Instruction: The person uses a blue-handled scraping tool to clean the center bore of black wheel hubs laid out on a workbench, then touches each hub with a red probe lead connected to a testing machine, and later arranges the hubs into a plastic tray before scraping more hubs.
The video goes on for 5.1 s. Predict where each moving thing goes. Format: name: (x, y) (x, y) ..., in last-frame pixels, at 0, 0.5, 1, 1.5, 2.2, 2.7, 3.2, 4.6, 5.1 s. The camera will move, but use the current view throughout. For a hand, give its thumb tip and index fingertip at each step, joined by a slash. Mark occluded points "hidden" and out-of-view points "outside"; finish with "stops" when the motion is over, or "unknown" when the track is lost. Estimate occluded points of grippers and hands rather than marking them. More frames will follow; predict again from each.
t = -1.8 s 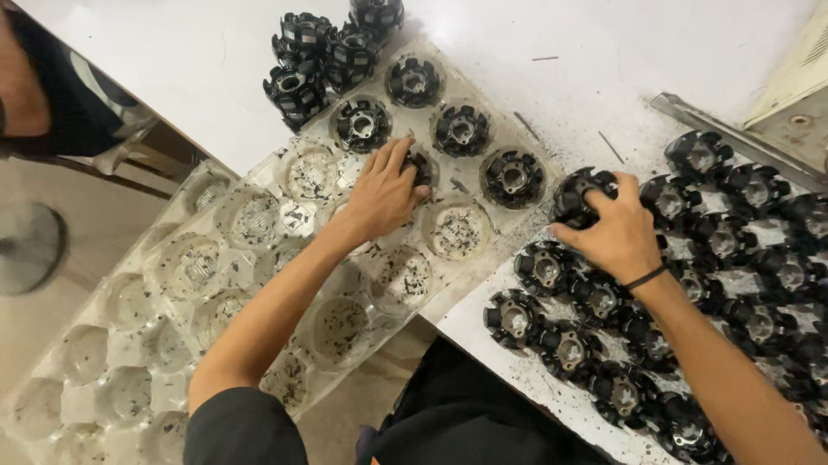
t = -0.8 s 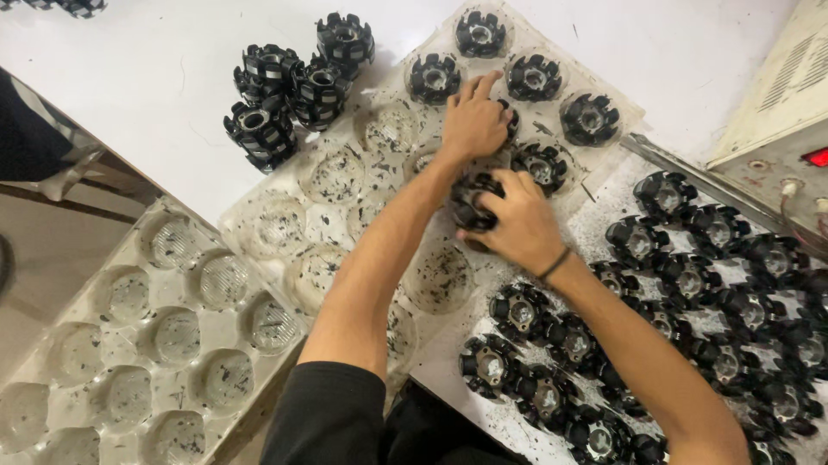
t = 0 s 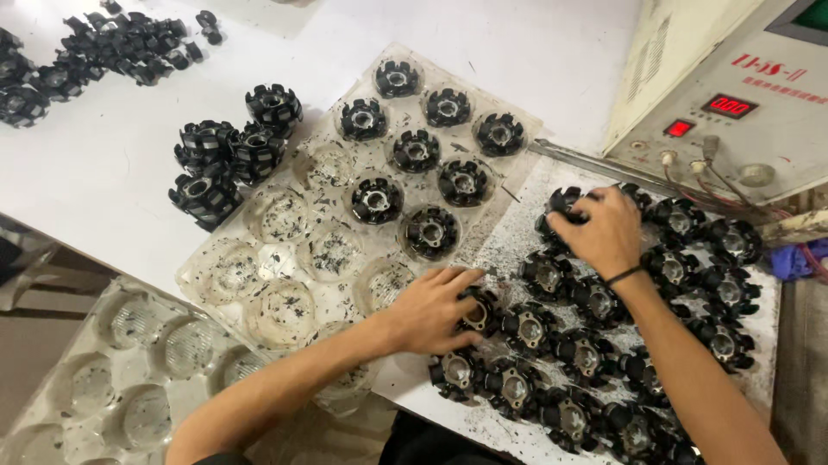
clear plastic tray: (129, 387) (129, 387) (129, 387) (129, 387) (129, 387) (129, 387) (129, 387) hidden (315, 354)
black wheel hub: (569, 211) (538, 259) (363, 279) (290, 202) (297, 187) (297, 187) (297, 187) (297, 187) hidden
black wheel hub: (559, 230) (537, 267) (369, 287) (343, 332) stops
black wheel hub: (476, 311) (484, 332) (466, 366) (267, 222) (274, 195) (247, 247) (292, 258) (290, 258) hidden
black wheel hub: (457, 372) (457, 372) (460, 381) (248, 242) (246, 227) (234, 265) (234, 265) hidden hidden
black wheel hub: hidden hidden hidden (511, 377) (511, 377) (511, 376) (418, 322) (352, 282) hidden
left hand: (477, 327)/(467, 299) (490, 375)/(472, 333) (458, 410)/(459, 370) (303, 233)/(273, 228) (307, 214)/(264, 209) (298, 253)/(256, 271) (302, 285)/(269, 277) unknown
right hand: (549, 220)/(573, 214) (520, 279)/(544, 250) (396, 306)/(393, 268) (314, 223)/(324, 190) (555, 334)/(499, 312) (522, 400)/(482, 362) (415, 358)/(386, 308) (287, 386)/(282, 376) (571, 212)/(611, 179)

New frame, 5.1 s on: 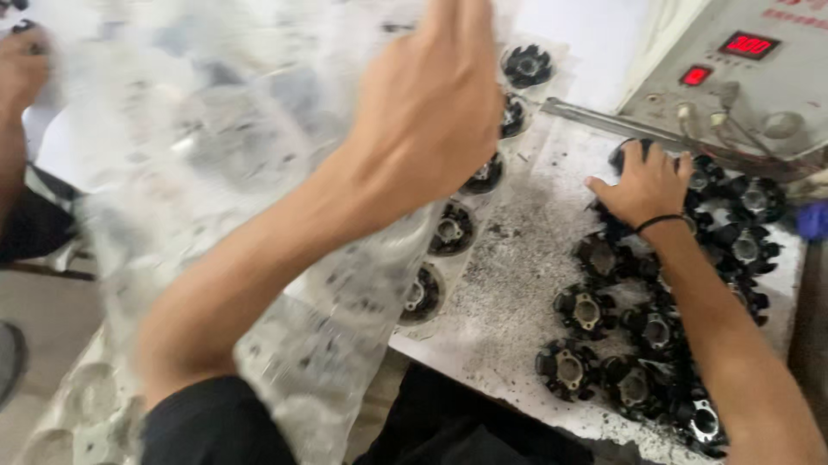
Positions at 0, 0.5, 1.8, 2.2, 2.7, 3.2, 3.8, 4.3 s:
clear plastic tray: (259, 207) (406, 219) (409, 161) stops
black wheel hub: (637, 161) (620, 211) (474, 46) stops
black wheel hub: hidden (616, 222) (533, 61) stops
black wheel hub: hidden hidden hidden (610, 272) (581, 325) (454, 5) (395, 63) (398, 70)
black wheel hub: hidden hidden hidden (587, 325) (572, 336) (447, 18) (417, 22) (417, 22)
black wheel hub: hidden hidden hidden (694, 193) (681, 244) (640, 206) (446, 82) (415, 141)
black wheel hub: hidden hidden hidden hidden hidden (636, 215) (442, 91) (444, 88)
black wheel hub: hidden hidden hidden hidden hidden (628, 227) (507, 110) (507, 110)
left hand: (457, 94)/(444, 50) (448, 123)/(439, 96) (455, 80)/(478, 42) (577, 235)/(606, 227) (544, 346)/(563, 323) (479, 35)/(458, 17) (419, 66)/(395, 60) (426, 79)/(399, 61)
right hand: (586, 180)/(631, 144) (594, 226)/(628, 208) (627, 158)/(640, 150) (664, 204)/(693, 202) (644, 268)/(684, 262) (608, 245)/(635, 206) (431, 120)/(453, 88) (545, 182)/(538, 165)

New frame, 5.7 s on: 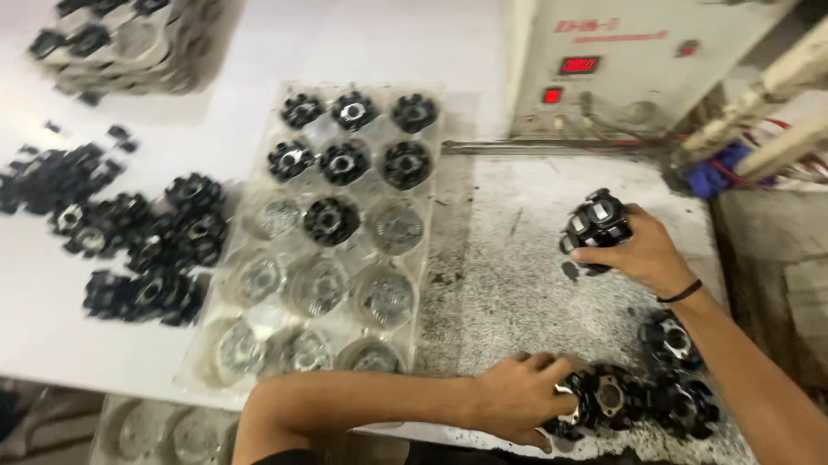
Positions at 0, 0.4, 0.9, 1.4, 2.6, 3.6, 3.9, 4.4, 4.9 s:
clear plastic tray: hidden hidden hidden hidden hidden hidden (366, 109) (395, 105) (395, 105)
clear plastic tray: (326, 232) (326, 232) (326, 232) (326, 232) (326, 232) (332, 199) (354, 94) (351, 53) (351, 53)
black wheel hub: (353, 110) (353, 110) (353, 110) (353, 110) (353, 110) (353, 110) (341, 9) hidden hidden
black wheel hub: (414, 112) (414, 112) (414, 112) (414, 112) (414, 112) (414, 112) (390, 7) hidden hidden
black wheel hub: (290, 160) (290, 160) (290, 160) (290, 160) (290, 160) (290, 160) (282, 88) hidden hidden
black wheel hub: (331, 220) (331, 220) (331, 220) (331, 220) (331, 220) (331, 220) (338, 89) hidden hidden
black wheel hub: (344, 163) (344, 163) (344, 163) (344, 163) (344, 163) (344, 163) (329, 47) hidden hidden
black wheel hub: (406, 164) (406, 164) (406, 164) (406, 164) (406, 164) (406, 164) (387, 44) hidden hidden
black wheel hub: (600, 217) (389, 212) (330, 270) (319, 267) (319, 267) (319, 267) (341, 132) hidden hidden
black wheel hub: (593, 232) (383, 222) (374, 300) (374, 300) (374, 300) (374, 300) (392, 134) hidden hidden
black wheel hub: (586, 248) (388, 229) (393, 218) (393, 218) (393, 218) (393, 218) (396, 89) hidden hidden
black wheel hub: (569, 403) (460, 326) (274, 202) (250, 275) (240, 338) (245, 312) (285, 186) (293, 83) (293, 83)
black wheel hub: hidden (455, 340) (270, 212) (275, 201) (275, 201) (275, 201) (282, 132) hidden hidden
black wheel hub: hidden hidden (650, 334) (654, 309) (374, 367) (391, 332) (410, 189) (399, 85) (399, 85)
black wheel hub: hidden hidden hidden (614, 382) hidden (314, 313) (347, 182) (343, 84) (343, 84)
left hand: (548, 442)/(563, 406) (441, 367)/(438, 330) (294, 212)/(265, 203) (319, 257)/(288, 245) (242, 361)/(213, 357) (323, 322)/(294, 332) (357, 185)/(318, 214) (239, 192)/(198, 169) (378, 192)/(342, 176)
right hand: (572, 259)/(585, 228) (384, 253)/(387, 216) (330, 316)/(340, 267) (613, 312)/(615, 277) (400, 390)/(356, 349) (452, 204)/(457, 170) (452, 212)/(456, 174) (450, 210)/(453, 175) (454, 206)/(453, 163)

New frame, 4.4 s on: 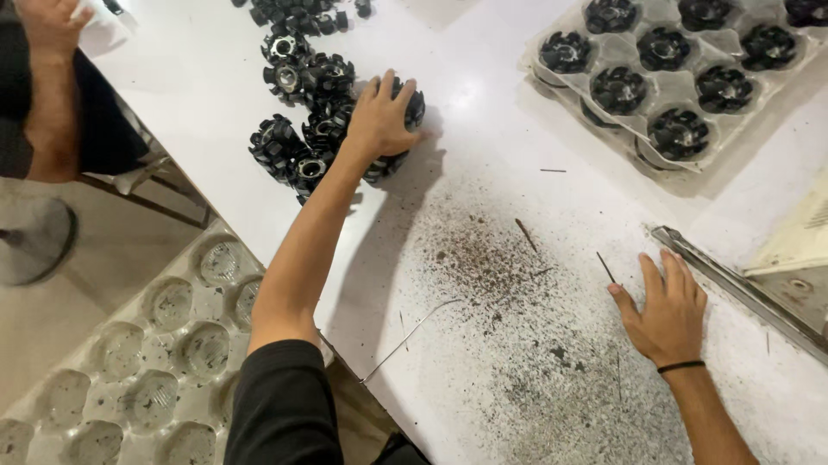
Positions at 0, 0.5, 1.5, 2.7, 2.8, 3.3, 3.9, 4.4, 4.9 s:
black wheel hub: hidden hidden hidden (703, 443) (703, 438) (715, 444) outside outside outside
black wheel hub: hidden hidden hidden (569, 347) (570, 349) outside outside outside outside
black wheel hub: hidden hidden hidden (661, 310) (661, 310) (661, 310) (661, 310) (661, 310) outside
left hand: (436, 125)/(416, 78) (568, 226)/(539, 179) (340, 72)/(319, 66) (561, 381)/(564, 345) (566, 391)/(573, 359) (656, 460)/(685, 451) (823, 453)/outside (701, 363)/(718, 312) outside
right hand: (613, 288)/(645, 257) (624, 289)/(658, 248) (665, 301)/(671, 267) outside/(697, 440) outside/(699, 443) outside outside outside outside

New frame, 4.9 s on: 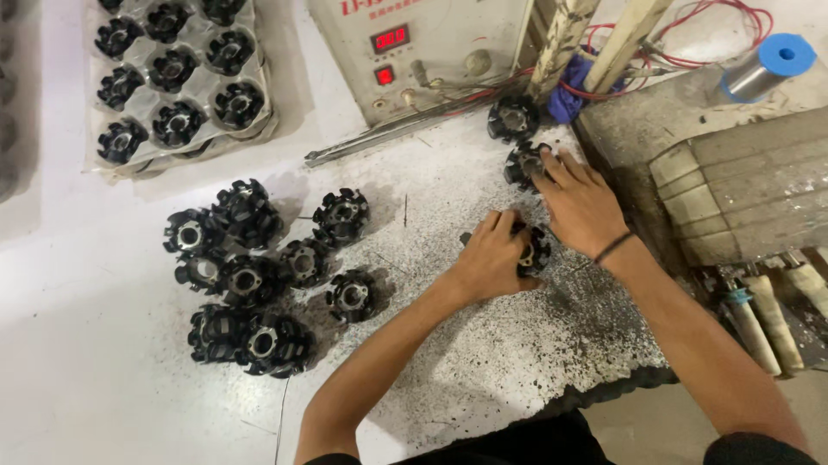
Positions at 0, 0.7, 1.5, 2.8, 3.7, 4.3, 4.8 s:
black wheel hub: (524, 249) (547, 222) (555, 217) stops
black wheel hub: (342, 214) (342, 214) (557, 282) (579, 278) stops
black wheel hub: hidden hidden (349, 228) (603, 344) (608, 335) stops
black wheel hub: (351, 296) (351, 296) (351, 296) (351, 296) (351, 296) (445, 227) (458, 176)
black wheel hub: (303, 262) (303, 262) (303, 262) (303, 262) (303, 262) (319, 256) (474, 251)
left hand: (534, 275)/(522, 242) (404, 213)/(367, 188) (379, 236)/(343, 223) (567, 308)/(570, 284) (468, 261)/(451, 228) (338, 263)/(327, 255) (456, 210)/(453, 192)
right hand: (546, 214)/(540, 184) (548, 259)/(561, 225) (550, 314)/(565, 287) (584, 370)/(602, 353) (578, 290)/(592, 270) (454, 256)/(468, 227) (503, 281)/(496, 252)

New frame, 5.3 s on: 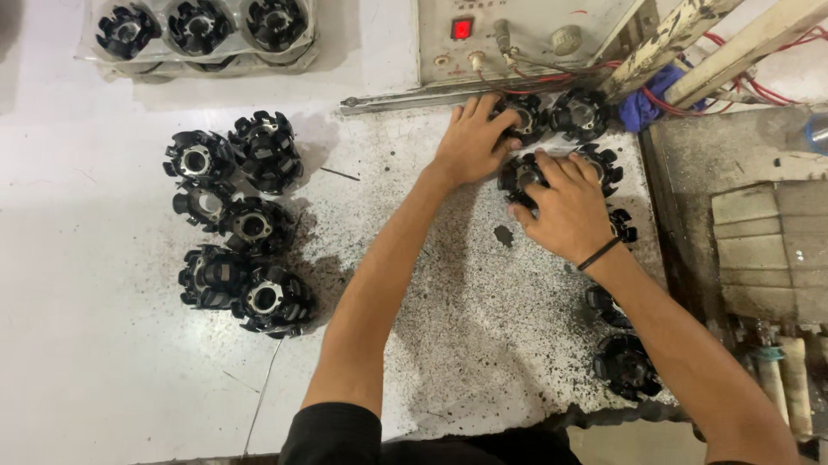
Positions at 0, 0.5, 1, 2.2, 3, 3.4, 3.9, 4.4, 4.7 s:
black wheel hub: (264, 142) (268, 139) (522, 264) (539, 240) stops
black wheel hub: hidden hidden (361, 192) (524, 295) (547, 294) (542, 289) (542, 289) (542, 289) hidden
black wheel hub: hidden hidden hidden (358, 203) (555, 380) (555, 365) stops
black wheel hub: (269, 298) (269, 298) (269, 298) (269, 298) (269, 298) (269, 298) (269, 298) (267, 294) (311, 287)
left hand: (519, 145)/(518, 122) (310, 137)/(275, 120) (514, 272)/(514, 250) (474, 279)/(467, 248) (538, 341)/(541, 309) (519, 278)/(527, 253) (502, 199)/(511, 173) (339, 265)/(293, 251) (348, 298)/(333, 279)
right hand: (514, 212)/(532, 192) (520, 213)/(532, 180) (529, 212)/(528, 183) (523, 297)/(529, 265) (546, 396)/(553, 363) (538, 396)/(552, 357) (536, 302)/(550, 265) (535, 294)/(551, 251) (458, 298)/(454, 263)

